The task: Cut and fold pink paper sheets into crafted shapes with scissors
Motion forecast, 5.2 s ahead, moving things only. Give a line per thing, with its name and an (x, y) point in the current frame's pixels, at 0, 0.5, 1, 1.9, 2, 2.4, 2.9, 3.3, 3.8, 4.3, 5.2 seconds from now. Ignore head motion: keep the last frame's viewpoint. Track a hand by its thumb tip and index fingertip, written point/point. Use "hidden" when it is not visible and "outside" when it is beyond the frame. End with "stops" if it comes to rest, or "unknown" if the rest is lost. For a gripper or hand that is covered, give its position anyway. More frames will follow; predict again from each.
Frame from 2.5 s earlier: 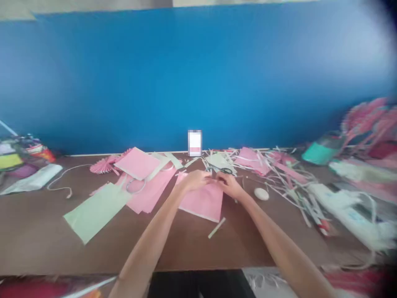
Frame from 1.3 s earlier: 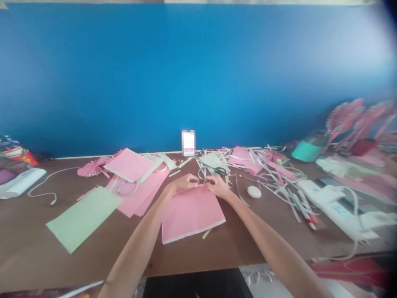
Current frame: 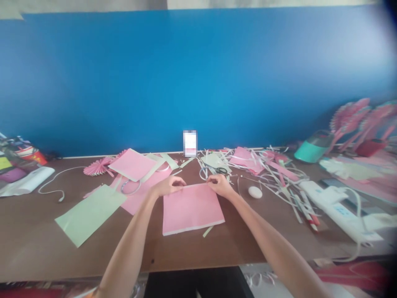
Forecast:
pink paper sheet with pale green edges: (192, 208) (197, 201) (203, 196) (203, 205) (202, 210) (216, 214) (206, 216) stops
left hand: (184, 188)/(186, 187) (179, 185)/(182, 183) (180, 181)/(181, 179) (181, 177)/(184, 178) (188, 176)/(190, 176) (201, 177)/(202, 181) (202, 177)/(202, 182) (203, 180)/(205, 183) (202, 181)/(204, 184) (202, 182)/(203, 185) (201, 178)/(203, 182)
right hand: (210, 184)/(208, 187) (214, 180)/(212, 183) (218, 174)/(214, 173) (213, 176)/(212, 174) (210, 178)/(209, 177) (208, 178)/(205, 174) (208, 178)/(205, 173) (208, 180)/(204, 169) stops

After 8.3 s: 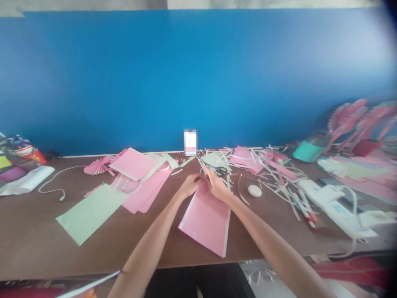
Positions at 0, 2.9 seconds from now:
pink paper sheet with pale green edges: (206, 217) (196, 200)
left hand: (202, 180)/(204, 182) (187, 169)/(186, 174)
right hand: (210, 180)/(203, 167) (232, 171)/(227, 162)

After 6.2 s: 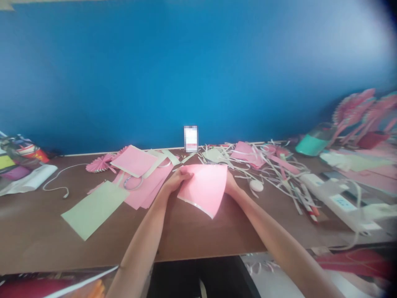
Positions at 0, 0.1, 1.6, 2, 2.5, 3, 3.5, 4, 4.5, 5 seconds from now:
pink paper sheet with pale green edges: (205, 187) (205, 192) (203, 197) (203, 198) (203, 198) (199, 186) (204, 188) stops
black-handled scissors: hidden hidden (221, 166) (221, 166) (221, 166) hidden hidden hidden (221, 165) (229, 157)
wide pale green paper strip: (171, 156) (171, 156) (171, 156) (171, 156) (169, 156) (186, 142) (193, 155) (184, 163) stops
left hand: (192, 176)/(192, 173) (193, 177)/(192, 176) (191, 179)/(194, 172) (190, 178)/(193, 174) (189, 177)/(191, 171) (188, 174)/(189, 161) (182, 162)/(191, 166) (185, 165)/(179, 156) (186, 170)/(185, 158) (185, 169)/(183, 158)
right hand: (212, 175)/(210, 175) (214, 173)/(214, 176) (192, 158)/(188, 157) (192, 156)/(192, 159) (176, 164)/(177, 164) (205, 145)/(201, 145) (201, 153)/(200, 151) (217, 159)/(214, 160) (225, 168)/(221, 165) (226, 160)/(226, 154)

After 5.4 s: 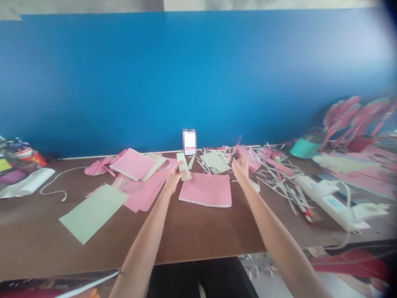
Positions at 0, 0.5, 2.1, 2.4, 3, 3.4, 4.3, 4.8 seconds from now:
black-handled scissors: (236, 152) (230, 163) (253, 155) (242, 152) (243, 158) (244, 161) (226, 155) (201, 174)
right hand: (231, 154)/(231, 155) (228, 163)/(230, 153) (241, 160)/(249, 149) (246, 157)/(262, 140) unknown

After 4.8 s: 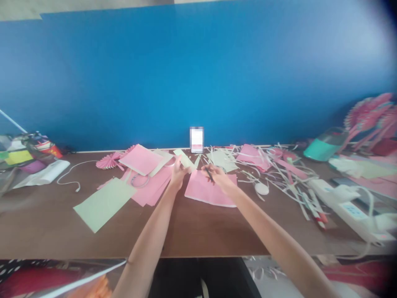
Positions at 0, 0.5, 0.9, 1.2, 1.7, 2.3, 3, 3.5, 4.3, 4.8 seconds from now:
black-handled scissors: (208, 173) (202, 180) (201, 181) (201, 181) (200, 180) (200, 180) (202, 178) (202, 177) (200, 181) (201, 181)
wide pale green paper strip: (185, 160) (185, 158) (187, 160) (187, 159) (186, 158) (186, 158) (193, 162) (193, 160) (189, 166) (192, 166)
left hand: (192, 168)/(181, 154) (189, 167)/(181, 153) (192, 168)/(184, 153) (192, 168)/(184, 153) (192, 169)/(184, 153) (192, 169)/(183, 153) (198, 173)/(189, 154) (197, 172)/(190, 155) (189, 164)/(190, 165) (193, 166)/(195, 167)
right hand: (203, 173)/(203, 171) (200, 182)/(200, 181) (197, 183)/(197, 182) (197, 183)/(197, 183) (197, 184)/(198, 185) (197, 184)/(198, 186) (199, 181)/(199, 180) (199, 180)/(199, 182) (198, 185)/(197, 183) (200, 184)/(198, 181)

